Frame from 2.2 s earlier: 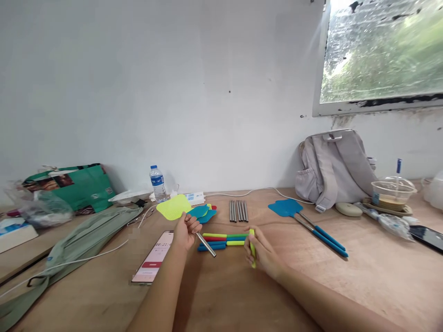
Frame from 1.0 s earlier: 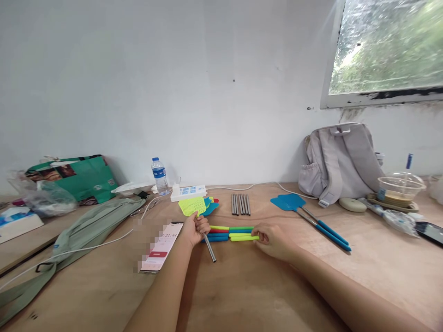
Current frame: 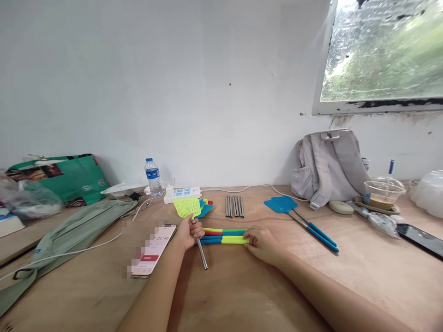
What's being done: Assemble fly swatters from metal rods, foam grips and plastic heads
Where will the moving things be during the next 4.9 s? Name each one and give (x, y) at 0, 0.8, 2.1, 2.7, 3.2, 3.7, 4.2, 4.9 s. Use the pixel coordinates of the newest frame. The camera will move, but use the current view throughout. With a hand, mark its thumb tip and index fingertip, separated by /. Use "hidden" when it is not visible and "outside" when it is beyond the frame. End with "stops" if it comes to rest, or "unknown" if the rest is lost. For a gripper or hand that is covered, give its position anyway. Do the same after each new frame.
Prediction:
yellow swatter head: (188, 207) (217, 197) (254, 201) (212, 193) (232, 192) (246, 198) (248, 200) (342, 142)
metal rod: (201, 251) (227, 258) (232, 265) (239, 249) (242, 251) (244, 251) (244, 251) (234, 255)
left hand: (195, 214)/(191, 222) (221, 211)/(222, 220) (249, 227)/(245, 231) (230, 218)/(234, 225) (237, 219)/(242, 225) (245, 229)/(246, 232) (249, 236)/(246, 230) (237, 224)/(240, 234)
right hand: (250, 245)/(244, 241) (240, 252)/(237, 253) (262, 217)/(262, 231) (257, 228)/(260, 230) (253, 208)/(254, 194) (243, 195)/(246, 205) (247, 198)/(253, 207) (317, 153)/(321, 157)

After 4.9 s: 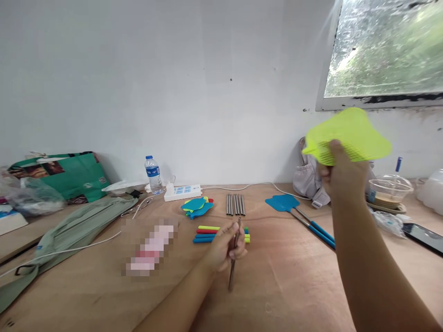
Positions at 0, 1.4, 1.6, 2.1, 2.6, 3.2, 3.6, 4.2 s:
yellow swatter head: (348, 138) (198, 207) (201, 203) stops
metal rod: (234, 255) (188, 219) (196, 218) (254, 207) (246, 205) stops
left hand: (238, 224)/(241, 234) (171, 212)/(171, 212) (184, 210)/(184, 209) (229, 233)/(230, 221) (213, 230)/(217, 226) (212, 231)/(216, 230) (213, 225)/(215, 231) (215, 227)/(216, 232)
right hand: (320, 150)/(325, 154) (204, 204)/(203, 202) (202, 229)/(203, 223) (259, 213)/(256, 213) (249, 210)/(247, 207) (248, 231)/(245, 227) (244, 242)/(237, 232) (245, 240)/(240, 234)

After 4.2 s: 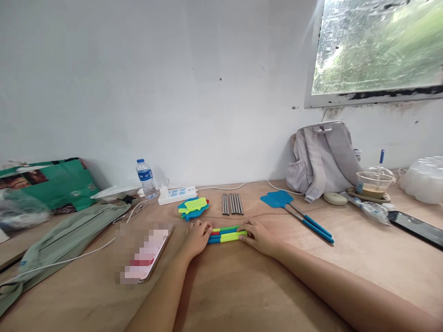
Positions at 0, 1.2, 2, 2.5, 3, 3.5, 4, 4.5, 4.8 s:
blue swatter head: (273, 200) (273, 200) (281, 171) (329, 234) (328, 233) (368, 212) (342, 197) (266, 185) (242, 205)
metal rod: (293, 215) (292, 211) (281, 195) (278, 236) (275, 243) (296, 212) (289, 219) (290, 236) (279, 229)
blue foam grip: (317, 231) hidden (280, 227) (246, 239) (246, 246) (205, 232) (206, 247) stops
left hand: (211, 227)/(212, 232) (204, 221)/(207, 227) (209, 216)/(211, 221) (247, 244)/(249, 238) (248, 243)/(250, 254) (212, 223)/(216, 233) (210, 253)/(211, 249) (218, 251)/(218, 245) (227, 233)/(218, 215)
right hand: (241, 238)/(236, 232) (286, 211)/(285, 213) (278, 202)/(278, 210) (251, 230)/(266, 245) (255, 240)/(269, 253) (292, 209)/(301, 217) (287, 215)/(291, 214) (278, 209)/(277, 212) (264, 223)/(264, 229)

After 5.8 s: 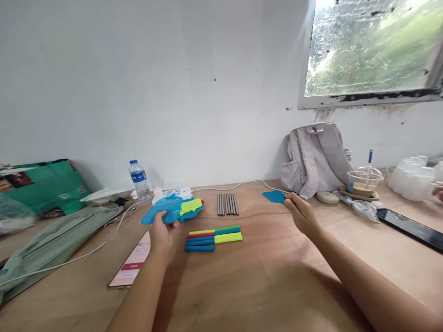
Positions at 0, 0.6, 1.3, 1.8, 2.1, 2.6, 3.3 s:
blue swatter head: (163, 210) (174, 217) (181, 211) (184, 210) stops
metal rod: (290, 200) (280, 227) (257, 206) (240, 204) stops
left hand: (169, 210)/(167, 213) (183, 217)/(175, 216) (186, 214)/(177, 213) (186, 211)/(181, 214) (180, 212)/(179, 212) (205, 227)/(208, 225) (207, 249)/(204, 246)
right hand: (287, 201)/(287, 208) (286, 203)/(285, 214) (261, 216)/(256, 211) (241, 209)/(239, 205) unknown

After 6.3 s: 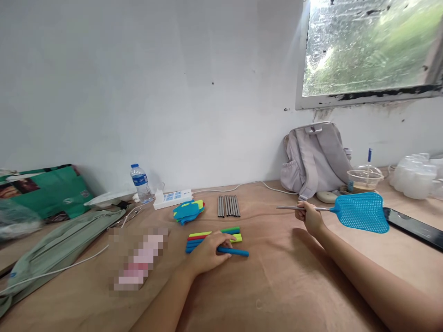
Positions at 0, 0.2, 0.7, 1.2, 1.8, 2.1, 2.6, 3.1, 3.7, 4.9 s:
blue swatter head: (361, 212) (362, 213) (361, 212) (361, 212) (362, 212) (361, 212) (297, 176) (249, 209) (231, 238) (237, 241)
metal rod: (303, 208) (302, 208) (302, 208) (302, 208) (303, 208) (303, 208) (299, 225) (279, 227) (281, 229) (282, 220)
left hand: (228, 255)/(237, 242) (228, 254)/(236, 241) (230, 250)/(235, 241) (227, 249)/(233, 239) (225, 247)/(231, 236) (223, 247)/(229, 235) (230, 247)/(234, 243) (223, 246)/(221, 220) (232, 239)/(227, 246) (224, 236)/(234, 236)
right hand: (297, 204)/(307, 212) (298, 204)/(307, 213) (298, 205)/(307, 213) (298, 205)/(307, 212) (298, 205)/(307, 213) (298, 204)/(306, 212) (288, 202)/(288, 204) (267, 223)/(263, 226) (258, 237)/(252, 235) (264, 228)/(261, 230)

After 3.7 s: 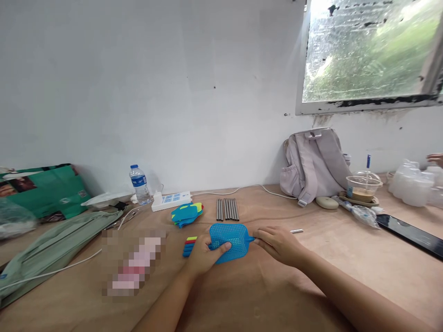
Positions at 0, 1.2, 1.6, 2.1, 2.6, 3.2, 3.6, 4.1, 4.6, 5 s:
blue swatter head: (229, 243) (235, 245) (187, 214) (180, 215) (177, 217) (183, 214) stops
metal rod: (280, 234) (281, 225) (294, 202) (280, 220) (286, 223) (290, 228) (290, 226) (263, 215) (243, 208) (239, 209)
left hand: (230, 243)/(226, 250) (223, 240)/(233, 240) (186, 222)/(185, 224) (184, 215)/(176, 213) (182, 221)/(175, 223) (183, 219)/(172, 219) (182, 224)/(178, 217) (182, 223)/(185, 217) (191, 221)/(194, 219) (206, 233)/(211, 231)
right hand: (257, 242)/(251, 240) (263, 232)/(260, 234) (290, 206)/(285, 206) (290, 202)/(286, 214) (306, 205)/(294, 211) (296, 203)/(296, 210) (295, 204)/(288, 215) (269, 222)/(269, 216) (247, 216)/(243, 212) (245, 216)/(243, 211)

